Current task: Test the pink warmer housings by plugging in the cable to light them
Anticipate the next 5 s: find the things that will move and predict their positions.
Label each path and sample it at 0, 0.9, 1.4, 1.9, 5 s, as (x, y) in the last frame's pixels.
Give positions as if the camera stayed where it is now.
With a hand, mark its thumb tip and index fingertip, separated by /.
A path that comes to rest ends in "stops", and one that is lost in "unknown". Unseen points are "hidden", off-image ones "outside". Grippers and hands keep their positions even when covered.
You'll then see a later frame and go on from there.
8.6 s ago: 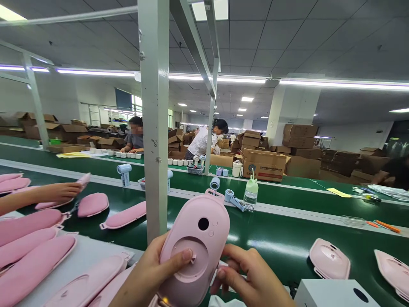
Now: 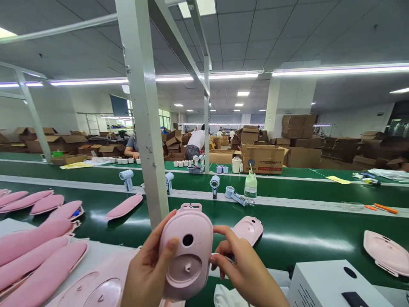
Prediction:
pink warmer housing: (187, 253) (170, 247) (181, 248) (193, 250) hidden
white charging cable: (214, 258) (201, 256) (233, 244) (230, 251) (245, 242)
left hand: (177, 229)/(171, 215) (171, 240)/(170, 225) unknown
right hand: (212, 258)/(205, 236) (195, 260)/(192, 269) (221, 249)/(217, 220) (213, 238)/(217, 228) (229, 221)/(222, 210)

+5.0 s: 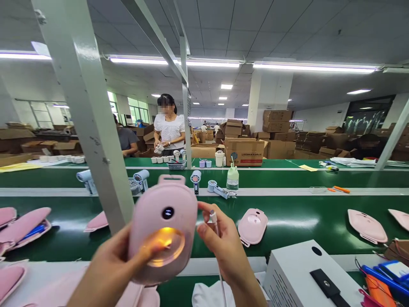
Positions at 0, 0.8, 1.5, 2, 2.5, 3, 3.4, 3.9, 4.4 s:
pink warmer housing: hidden (223, 222) (220, 231) (215, 230) (229, 232) stops
pink warmer housing: hidden (186, 219) (156, 237) (157, 248) (137, 227) (137, 231) (155, 229) (158, 233) hidden
white charging cable: (217, 243) (236, 260) (237, 264) (238, 264) (212, 260) (163, 253) (178, 249) (215, 251) (205, 245)
right hand: (198, 222)/(194, 210) (229, 206)/(227, 209) (236, 214)/(234, 214) (235, 211)/(235, 210) unknown

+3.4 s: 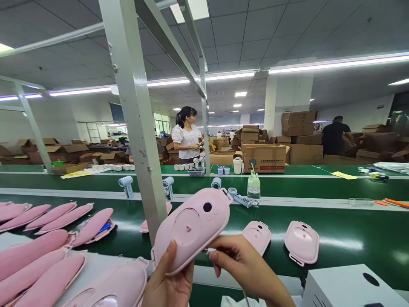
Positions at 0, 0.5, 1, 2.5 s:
pink warmer housing: (191, 230) (197, 233) hidden (187, 272)
white charging cable: (212, 252) (248, 258) (239, 251) (216, 292)
left hand: (176, 242)/(170, 229) (179, 250)/(171, 222) unknown
right hand: (210, 249)/(208, 263) (234, 224)/(231, 213) (226, 234)/(214, 247) (208, 306)/outside

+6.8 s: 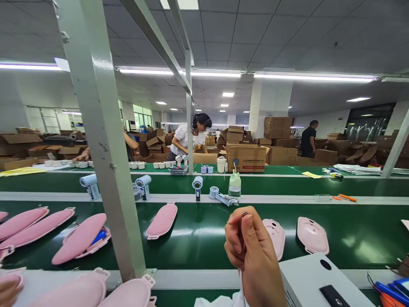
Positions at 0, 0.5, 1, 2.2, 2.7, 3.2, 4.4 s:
pink warmer housing: hidden hidden (184, 259) hidden hidden (231, 239) (231, 239)
pink warmer housing: (162, 220) (162, 220) hidden (194, 197) (181, 285) (180, 271) (151, 262)
white charging cable: (242, 273) (250, 302) (227, 259) hidden hidden (241, 214) (193, 264)
right hand: (249, 210)/(230, 228) (223, 227)/(207, 238) (206, 229)/(202, 215) unknown

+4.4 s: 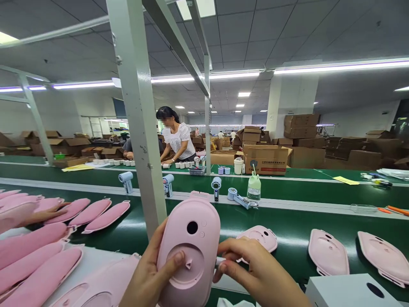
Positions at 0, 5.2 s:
pink warmer housing: (189, 252) (209, 254)
white charging cable: (220, 261) (241, 260)
left hand: (185, 244)/(174, 220) (195, 255)/(189, 233)
right hand: (218, 262)/(205, 264) (219, 233)/(218, 225)

